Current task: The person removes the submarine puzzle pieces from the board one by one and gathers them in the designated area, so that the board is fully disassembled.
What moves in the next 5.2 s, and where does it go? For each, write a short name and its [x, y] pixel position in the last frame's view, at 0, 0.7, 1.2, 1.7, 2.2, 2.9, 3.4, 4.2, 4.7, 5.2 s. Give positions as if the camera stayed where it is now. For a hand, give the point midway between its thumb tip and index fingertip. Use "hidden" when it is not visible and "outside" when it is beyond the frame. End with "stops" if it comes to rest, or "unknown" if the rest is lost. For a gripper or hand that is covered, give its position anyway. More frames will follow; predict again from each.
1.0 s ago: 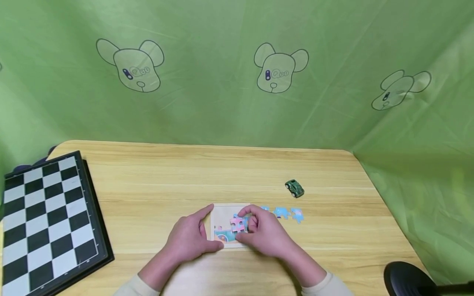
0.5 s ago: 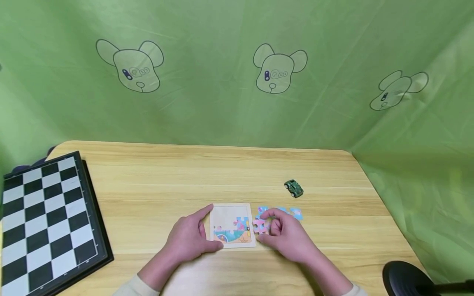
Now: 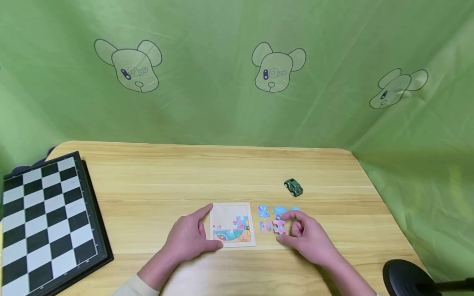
right hand: [289, 228] [293, 230] [288, 228] [256, 224] [249, 224] [250, 225] [250, 225] [248, 226] [248, 224] [251, 221]

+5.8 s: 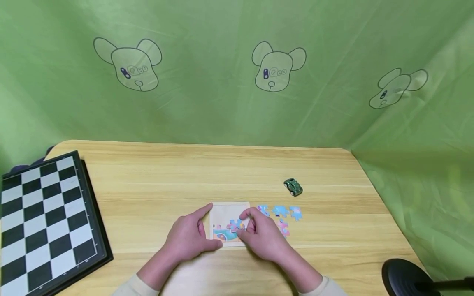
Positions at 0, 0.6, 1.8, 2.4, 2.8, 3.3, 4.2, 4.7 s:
blue and pink jigsaw piece: [236, 225] [261, 229] [298, 227] stops
right hand: [250, 224] [274, 228] [313, 228] [309, 226] [280, 227] [247, 226] [235, 231] [235, 230]

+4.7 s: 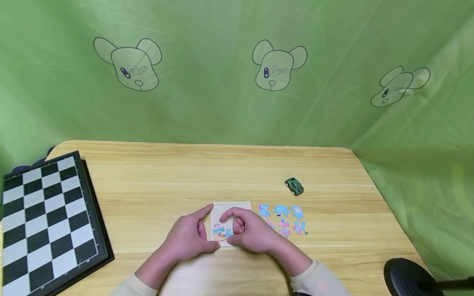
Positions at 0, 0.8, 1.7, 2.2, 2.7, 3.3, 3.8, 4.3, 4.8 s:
teal and orange corner jigsaw piece with white arc: [219, 233] [225, 232] [268, 244] [269, 247] hidden hidden hidden hidden hidden
right hand: [236, 230] [240, 233] [281, 244] [283, 247] [271, 236] [252, 232] stops

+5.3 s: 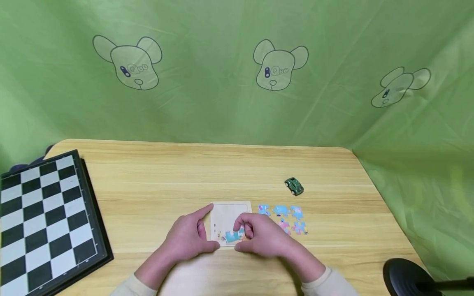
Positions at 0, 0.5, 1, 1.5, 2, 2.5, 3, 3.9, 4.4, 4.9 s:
teal edge jigsaw piece: [233, 236] [239, 238] [262, 241] [282, 245] [287, 246] stops
right hand: [247, 238] [254, 239] [276, 241] [295, 245] [300, 248] [301, 249] [296, 243] [259, 230] stops

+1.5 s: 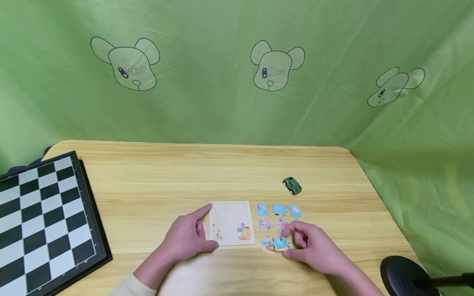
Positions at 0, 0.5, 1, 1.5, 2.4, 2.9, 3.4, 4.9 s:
orange corner jigsaw piece: [244, 234] [244, 234] [244, 234] [244, 234] [243, 231] [242, 229] [242, 229] [301, 243]
right hand: [293, 244] [299, 246] [299, 248] [294, 241] [257, 229] [255, 228] [256, 229] [312, 240]

